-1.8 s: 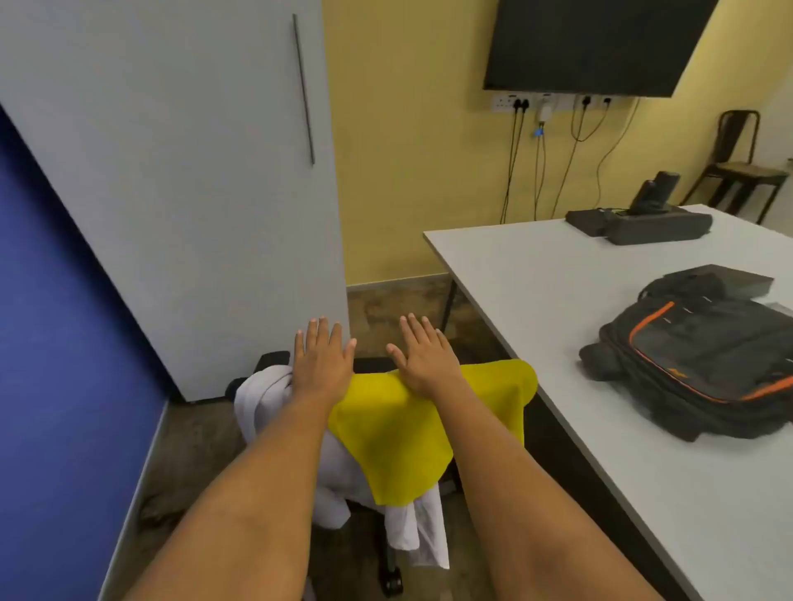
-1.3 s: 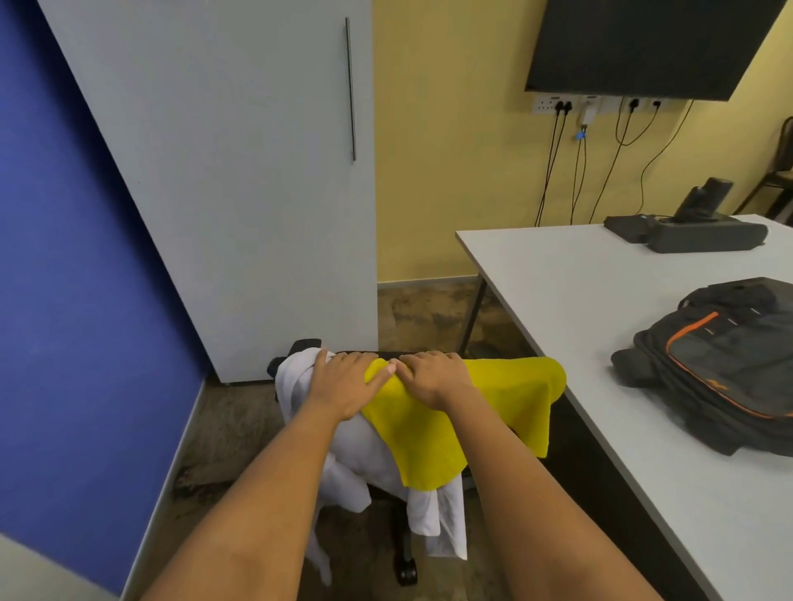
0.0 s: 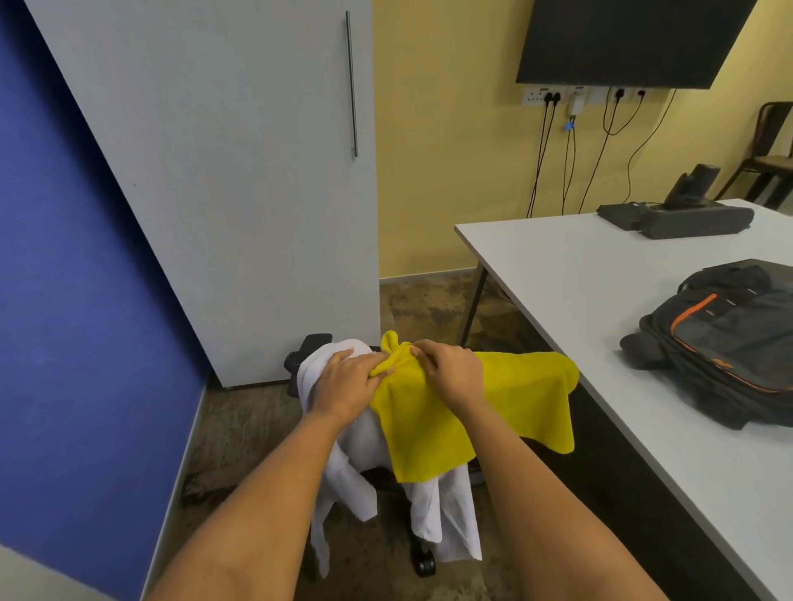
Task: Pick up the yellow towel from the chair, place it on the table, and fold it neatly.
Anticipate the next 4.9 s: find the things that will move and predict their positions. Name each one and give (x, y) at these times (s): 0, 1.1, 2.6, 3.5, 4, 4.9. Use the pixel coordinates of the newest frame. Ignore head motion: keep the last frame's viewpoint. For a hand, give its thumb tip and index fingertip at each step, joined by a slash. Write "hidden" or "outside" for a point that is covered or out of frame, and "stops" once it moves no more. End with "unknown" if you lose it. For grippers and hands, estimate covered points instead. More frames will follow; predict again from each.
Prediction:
yellow towel: (446, 406) (609, 320) outside outside outside outside
gray hoodie: (365, 446) (513, 426) outside outside outside outside
left hand: (394, 363)/(389, 351) (513, 288)/(557, 259) outside outside outside outside
right hand: (413, 346)/(412, 345) (637, 275)/(623, 246) outside outside outside outside

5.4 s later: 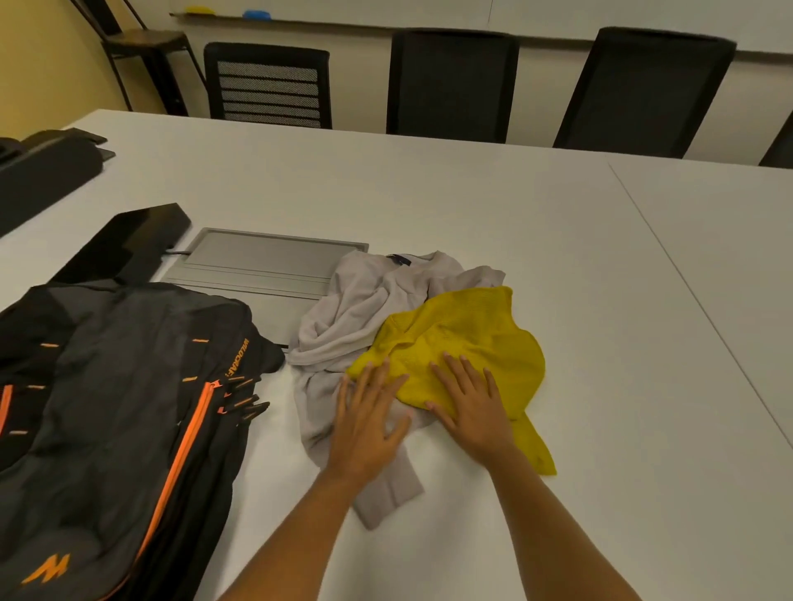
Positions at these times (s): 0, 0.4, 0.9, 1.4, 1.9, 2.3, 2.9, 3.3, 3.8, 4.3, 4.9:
yellow towel: (456, 357) (455, 355) (457, 353) (452, 363) (456, 341) (485, 333) (541, 426) (510, 530) (583, 387) (494, 536) (496, 591)
gray hoodie: (362, 316) (363, 314) (399, 347) stops
left hand: (410, 411)/(408, 374) (403, 399)/(402, 366) (409, 315)/(403, 320) (386, 312)/(389, 311) (358, 289)/(372, 280) (336, 324)/(360, 307) (333, 453)/(379, 409) outside (405, 543)/(481, 425) outside outside
right hand: (429, 396)/(435, 366) (429, 399)/(431, 368) (455, 334)/(456, 320) (478, 293)/(471, 283) (532, 278)/(522, 265) (660, 297)/(647, 269) outside outside outside outside outside

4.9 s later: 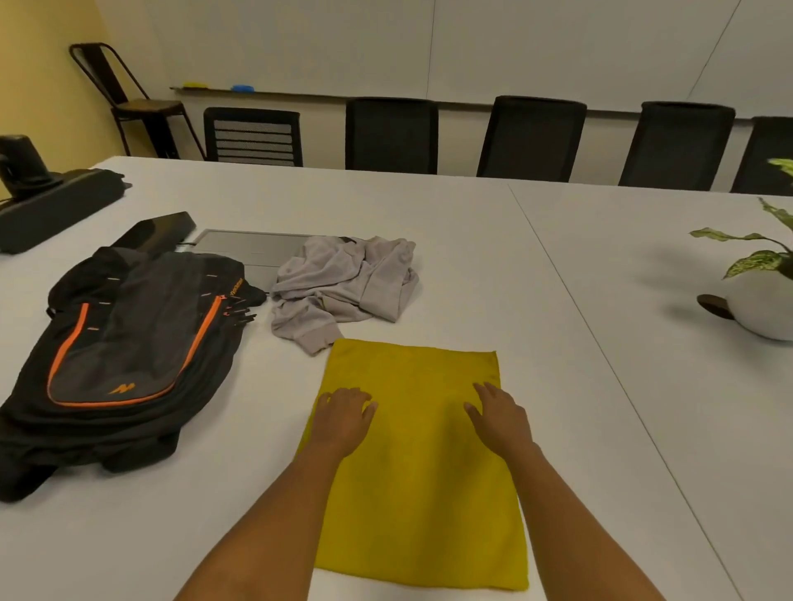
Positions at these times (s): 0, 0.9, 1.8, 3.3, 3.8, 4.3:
yellow towel: (419, 459) (419, 459) (419, 459) (419, 394) (419, 394) (419, 370)
left hand: (377, 397)/(371, 392) (384, 375)/(369, 355) (383, 411)/(364, 394) (328, 366)/(340, 357) (335, 353)/(341, 349) (331, 310)/(336, 306)
right hand: (466, 401)/(476, 380) (435, 369)/(444, 351) (460, 413)/(465, 388) (484, 422)/(480, 414) (481, 434)/(478, 426) (502, 319)/(496, 318)

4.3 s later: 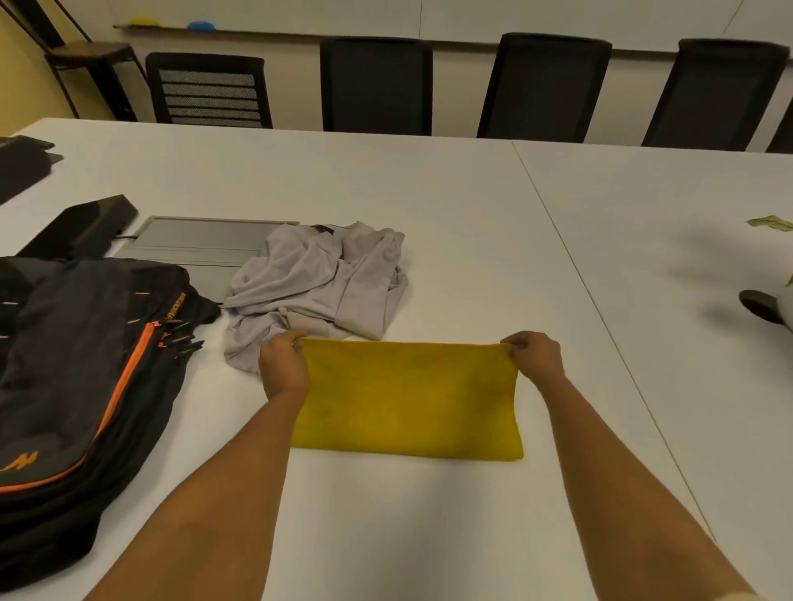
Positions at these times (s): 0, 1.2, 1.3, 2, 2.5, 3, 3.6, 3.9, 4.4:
yellow towel: (409, 399) (424, 429) (432, 430) stops
left hand: (293, 341)/(301, 333) (364, 399)/(358, 394) (338, 388)/(323, 377) (315, 374)/(318, 369) (360, 371)/(360, 370) (386, 378)/(382, 377) (405, 364)/(398, 350) (409, 361)/(396, 347) (407, 450)/(401, 424)
right hand: (513, 346)/(504, 342) (455, 403)/(463, 379) (461, 404)/(469, 378) (462, 404)/(469, 377) (466, 367)/(459, 344) (455, 370)/(473, 352) (436, 358)/(438, 335) (438, 356)/(438, 332) (463, 451)/(457, 410)

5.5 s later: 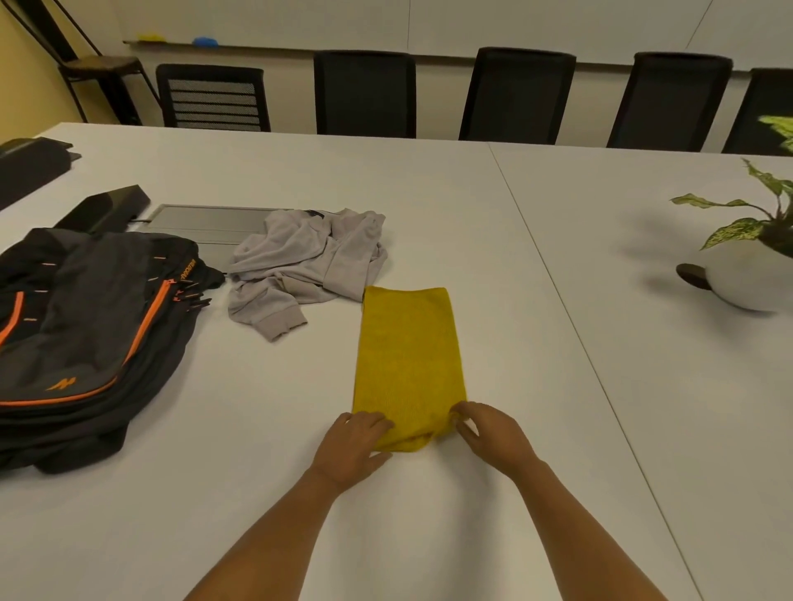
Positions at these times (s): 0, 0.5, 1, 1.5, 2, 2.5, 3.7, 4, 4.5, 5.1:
yellow towel: (409, 366) (412, 353) (411, 350) (414, 351) (412, 347) (410, 340) (407, 352) (408, 357) (410, 355) (409, 364)
left hand: (391, 460)/(392, 434) (394, 385)/(398, 378) (386, 357)/(387, 350) (381, 339)/(387, 341) (378, 338)/(384, 338) (378, 319)/(383, 313) (367, 277)/(364, 281) (364, 289)/(364, 286) (395, 317)/(391, 321) (396, 321)/(387, 319)
right hand: (449, 418)/(451, 412) (459, 405)/(444, 378) (449, 363)/(436, 343) (398, 342)/(402, 342) (389, 344)/(393, 343) (408, 357)/(411, 339) (451, 288)/(452, 291) (448, 295)/(451, 289) (409, 313)/(406, 311) (414, 321)/(416, 310)

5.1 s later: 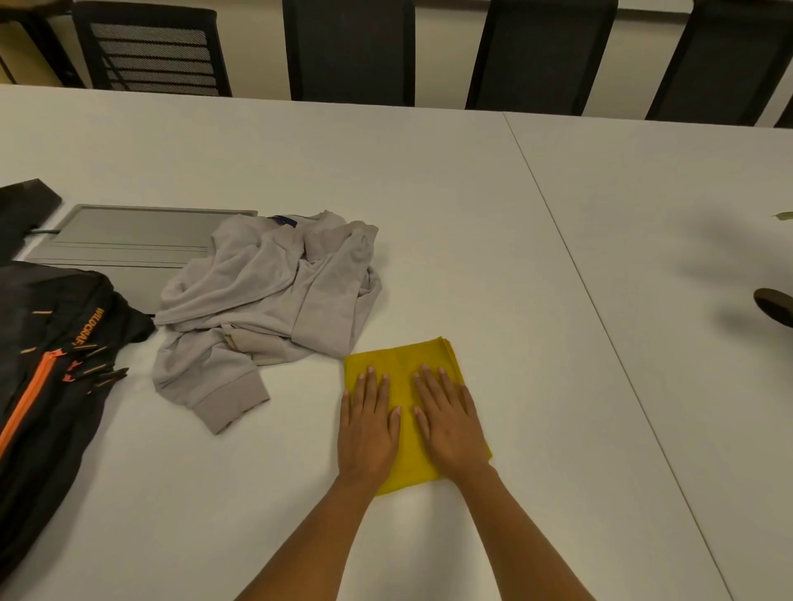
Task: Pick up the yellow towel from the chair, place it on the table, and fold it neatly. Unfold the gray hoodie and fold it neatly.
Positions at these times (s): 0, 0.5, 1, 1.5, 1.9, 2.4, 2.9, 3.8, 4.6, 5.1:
yellow towel: (409, 415) (415, 408) (414, 407) (385, 414) (381, 420) (387, 414) (431, 433) (598, 344) (619, 329) (622, 348)
left hand: (394, 399)/(381, 384) (393, 403)/(383, 383) (388, 414)/(381, 401) (351, 387)/(365, 380) (369, 386)/(369, 362) (378, 385)/(374, 380) (416, 427)/(413, 410) (615, 373)/(577, 343) (632, 376)/(584, 349) (553, 392)/(510, 353)
right hand: (420, 398)/(422, 374) (455, 391)/(482, 381) (451, 392)/(464, 380) (376, 389)/(378, 371) (390, 401)/(397, 372) (380, 434)/(387, 407) (437, 455)/(431, 427) (567, 384)/(581, 351) (618, 366)/(600, 341) (569, 382)/(565, 357)

